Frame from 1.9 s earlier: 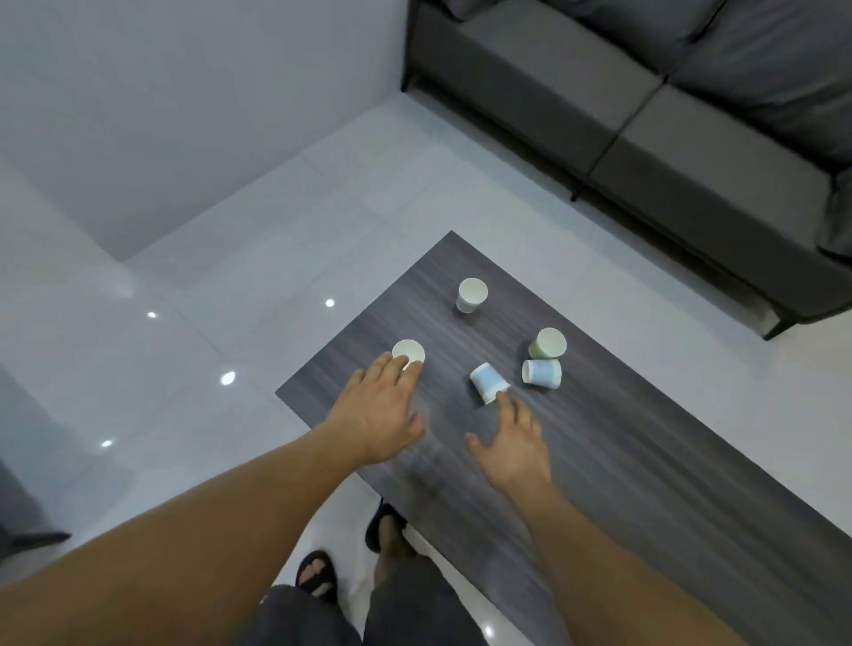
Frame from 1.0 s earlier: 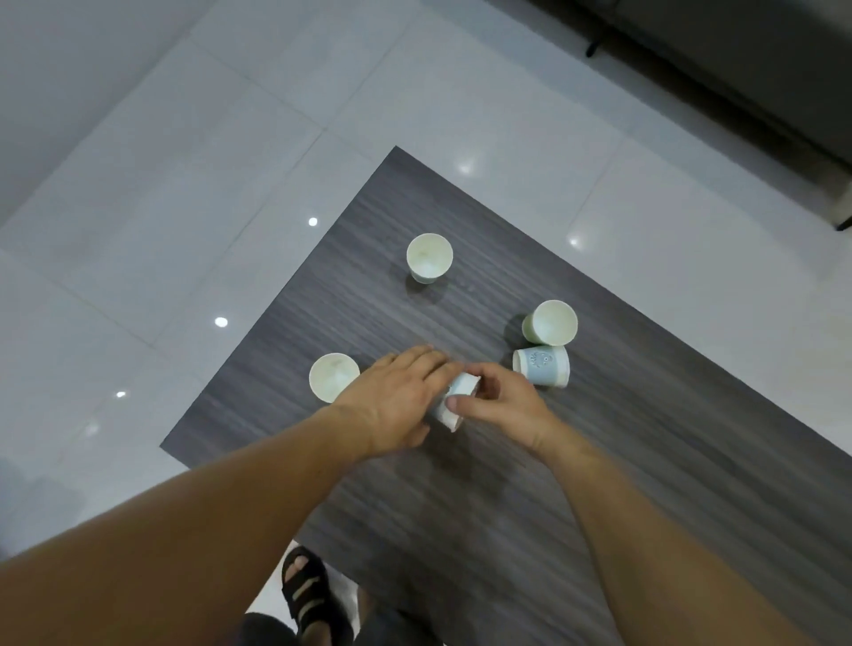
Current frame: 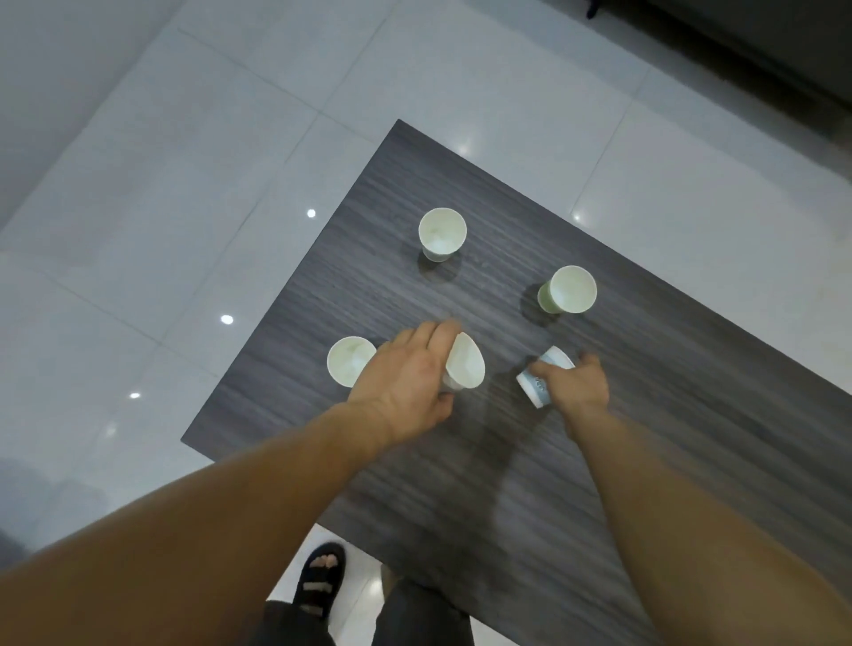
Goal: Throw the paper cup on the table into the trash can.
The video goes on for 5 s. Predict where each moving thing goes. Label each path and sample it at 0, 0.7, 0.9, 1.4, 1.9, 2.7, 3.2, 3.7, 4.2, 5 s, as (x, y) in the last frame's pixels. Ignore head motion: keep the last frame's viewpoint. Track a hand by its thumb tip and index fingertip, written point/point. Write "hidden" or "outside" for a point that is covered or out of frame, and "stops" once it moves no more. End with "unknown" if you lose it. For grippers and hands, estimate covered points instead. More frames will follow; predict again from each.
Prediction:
blue and white paper cup: (462, 364) outside hidden hidden hidden hidden hidden hidden outside outside
blue and white paper cup: (543, 377) outside outside hidden hidden hidden hidden hidden outside outside
left hand: (447, 390)/(456, 327) outside unknown
right hand: (531, 364)/(576, 353) outside outside unknown

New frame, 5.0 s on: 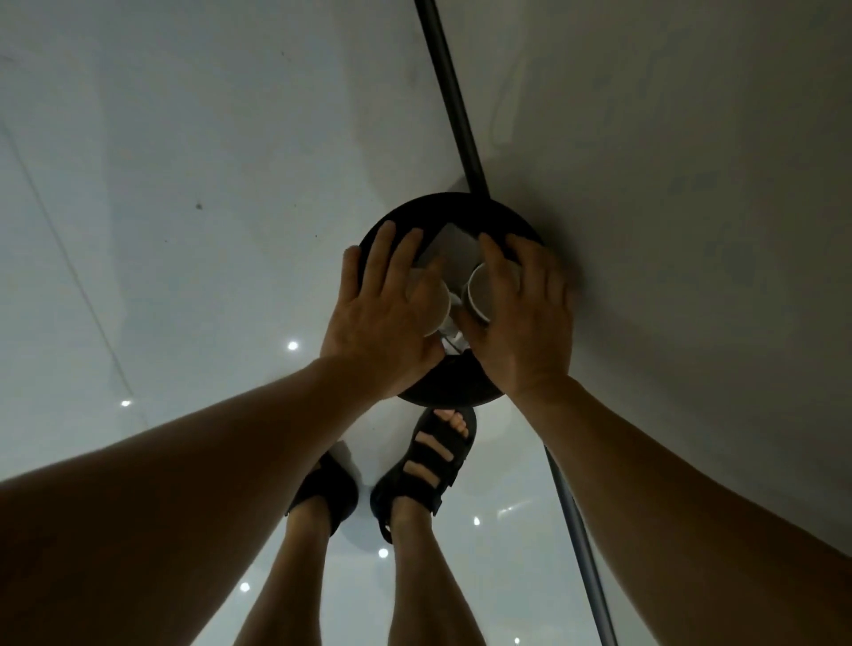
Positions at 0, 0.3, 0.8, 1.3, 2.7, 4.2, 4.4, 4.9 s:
left hand: (441, 340)/(434, 259) (440, 346)/(432, 250) (446, 348)/(433, 248) (314, 408)/(225, 170) unknown
right hand: (456, 305)/(492, 239) (455, 324)/(492, 245) (453, 325)/(496, 242) (429, 365)/(511, 173) unknown

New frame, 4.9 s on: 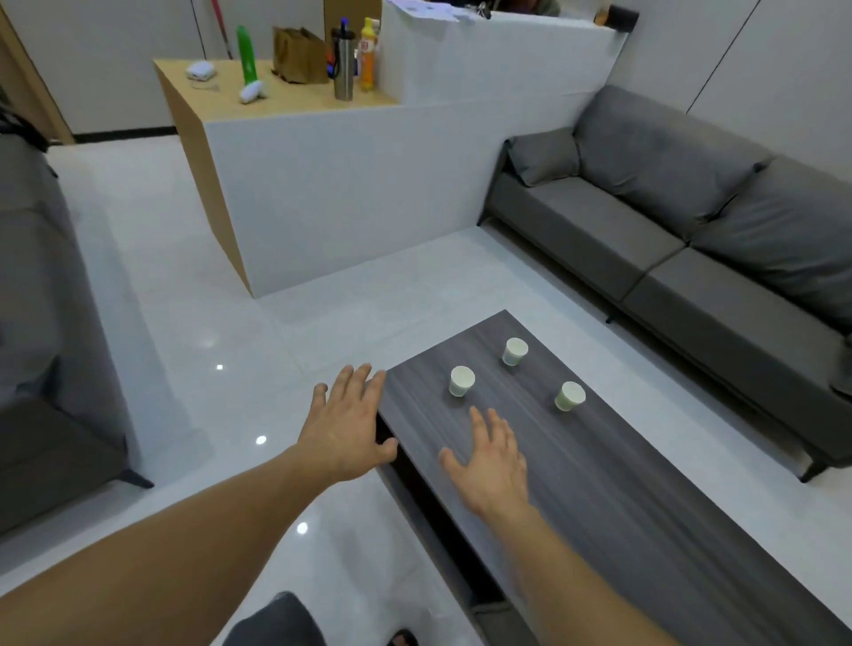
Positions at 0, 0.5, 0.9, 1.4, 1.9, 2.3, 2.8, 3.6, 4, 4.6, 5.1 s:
white paper cup with pale print: (461, 381) (461, 381) (461, 381) (483, 373) (500, 381) (498, 361) (509, 357) hidden hidden hidden hidden
green and white paper cup: (570, 396) (570, 396) (570, 396) (570, 396) (566, 391) (536, 401) (545, 414) hidden hidden hidden hidden
left hand: (397, 434)/(378, 364) (408, 350)/(410, 304) (428, 361)/(430, 328) (478, 377)/(484, 348) (500, 383)/(508, 360) (495, 364)/(506, 343) (500, 364)/(522, 334) unknown
right hand: (446, 446)/(478, 405) (439, 374)/(469, 354) (448, 372)/(470, 354) (476, 359)/(489, 359) (555, 390)/(578, 375) (529, 399)/(545, 388) (533, 408)/(569, 398) unknown

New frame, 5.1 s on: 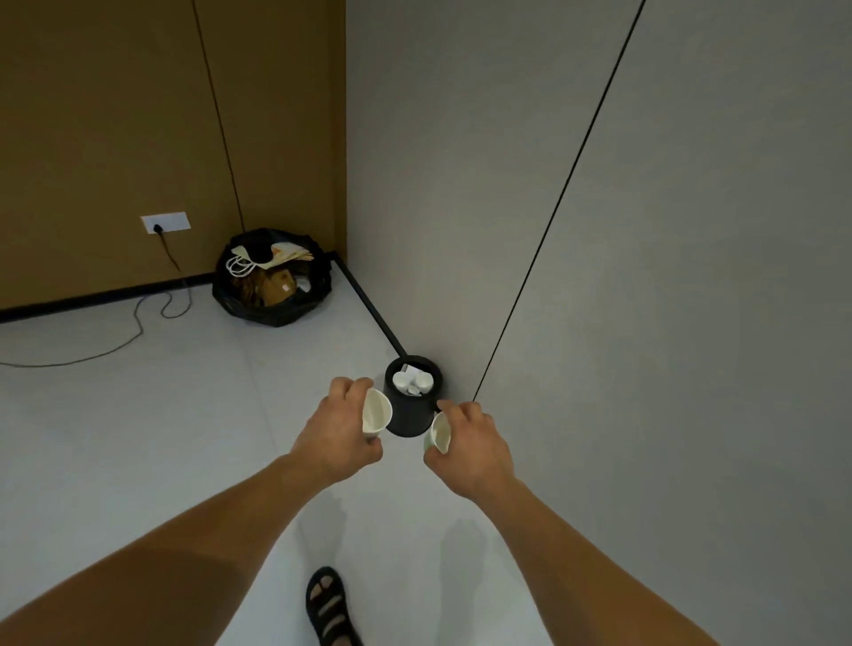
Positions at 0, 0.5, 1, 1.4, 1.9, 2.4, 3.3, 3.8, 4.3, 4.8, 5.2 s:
white paper cup with pale print: (375, 413) (398, 321) (408, 338) (409, 372) (406, 381) (406, 381) hidden hidden hidden hidden hidden
green and white paper cup: (438, 434) (440, 335) (432, 340) (424, 370) (420, 379) (420, 379) hidden hidden hidden hidden hidden
left hand: (383, 443)/(369, 380) (402, 334)/(399, 299) (415, 344)/(405, 325) (411, 378)/(404, 362) (415, 387)/(402, 369) (410, 376)/(395, 359) (302, 300)/(262, 301) (277, 457)/(210, 512) unknown
right hand: (429, 446)/(441, 397) (432, 342)/(443, 320) (427, 345)/(433, 330) (419, 373)/(425, 359) (417, 391)/(420, 369) (416, 387)/(419, 362) (321, 310)/(308, 284) (285, 415)/(227, 392) outside unknown

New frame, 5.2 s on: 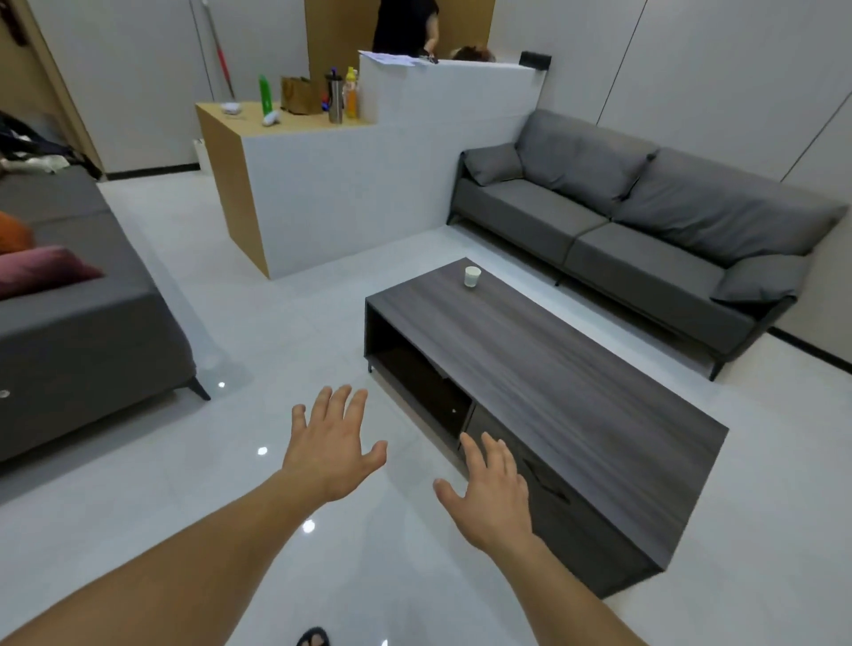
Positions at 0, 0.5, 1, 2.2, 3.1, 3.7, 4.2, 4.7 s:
white paper cup with pale print: (471, 276) (471, 276) (471, 276) (471, 275) (449, 210) (541, 306) outside hidden
left hand: (383, 435)/(360, 383) (399, 295)/(387, 265) (403, 233)/(391, 215) (441, 260)/(439, 248) (442, 214)/(459, 202) (519, 305)/(572, 288) outside unknown
right hand: (438, 474)/(468, 430) (437, 327)/(462, 306) (428, 248)/(445, 236) (463, 274)/(474, 269) (456, 210)/(476, 229) (513, 316)/(554, 361) outside unknown

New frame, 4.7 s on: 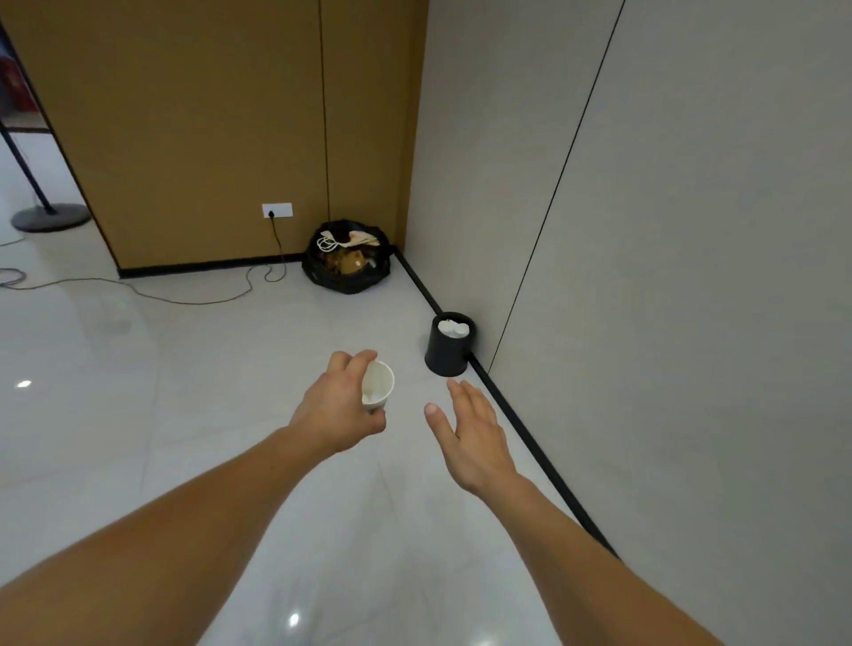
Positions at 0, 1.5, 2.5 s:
white paper cup with pale print: (375, 385) (460, 254) (448, 327)
left hand: (388, 410)/(371, 350) (462, 263)/(459, 247) (454, 333)/(449, 321)
right hand: (432, 404)/(452, 377) (477, 254)/(484, 256) (458, 321)/(464, 320)

